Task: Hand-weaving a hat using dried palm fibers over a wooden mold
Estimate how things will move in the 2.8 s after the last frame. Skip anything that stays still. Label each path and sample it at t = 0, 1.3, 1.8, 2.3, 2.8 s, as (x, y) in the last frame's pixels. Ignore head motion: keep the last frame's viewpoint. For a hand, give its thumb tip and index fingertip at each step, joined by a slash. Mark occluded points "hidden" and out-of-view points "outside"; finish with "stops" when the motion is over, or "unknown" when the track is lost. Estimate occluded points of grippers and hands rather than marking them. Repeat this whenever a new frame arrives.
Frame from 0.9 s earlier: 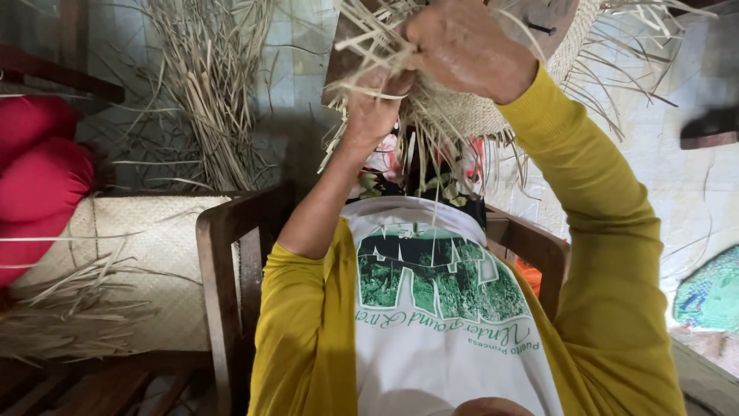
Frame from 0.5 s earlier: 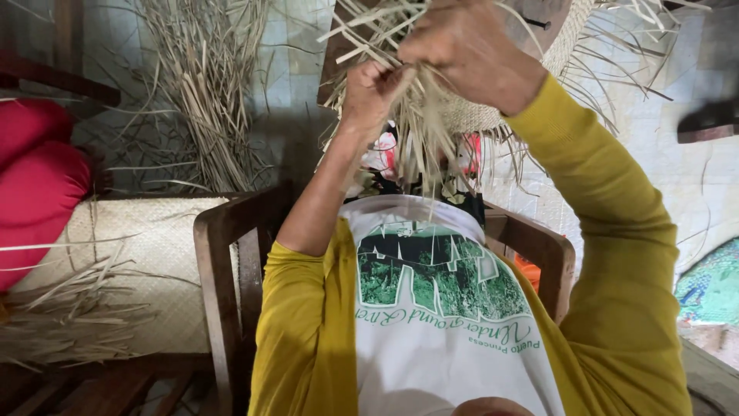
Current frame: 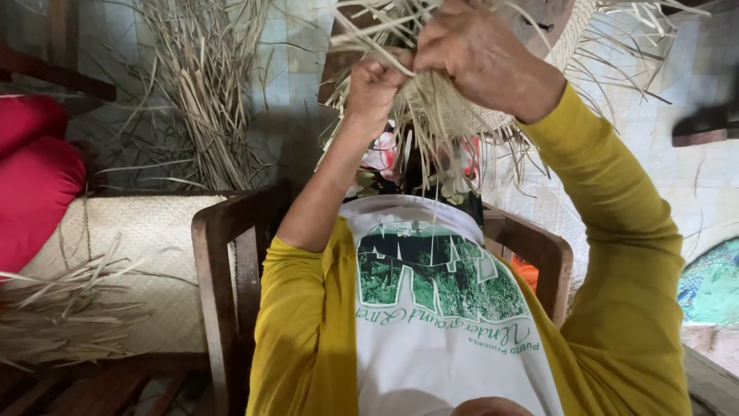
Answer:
bunch of dried palm fiber strands: (413, 67) (411, 51) (419, 52) (410, 41) (411, 30)
left hand: (416, 69)/(409, 65) (429, 59)/(428, 53) (436, 62)/(435, 50) (436, 53)/(435, 48) (442, 46)/(440, 46)
right hand: (417, 54)/(418, 68) (422, 21)/(437, 36) (406, 42)/(413, 37) (430, 49)/(437, 61) (441, 26)/(428, 17)

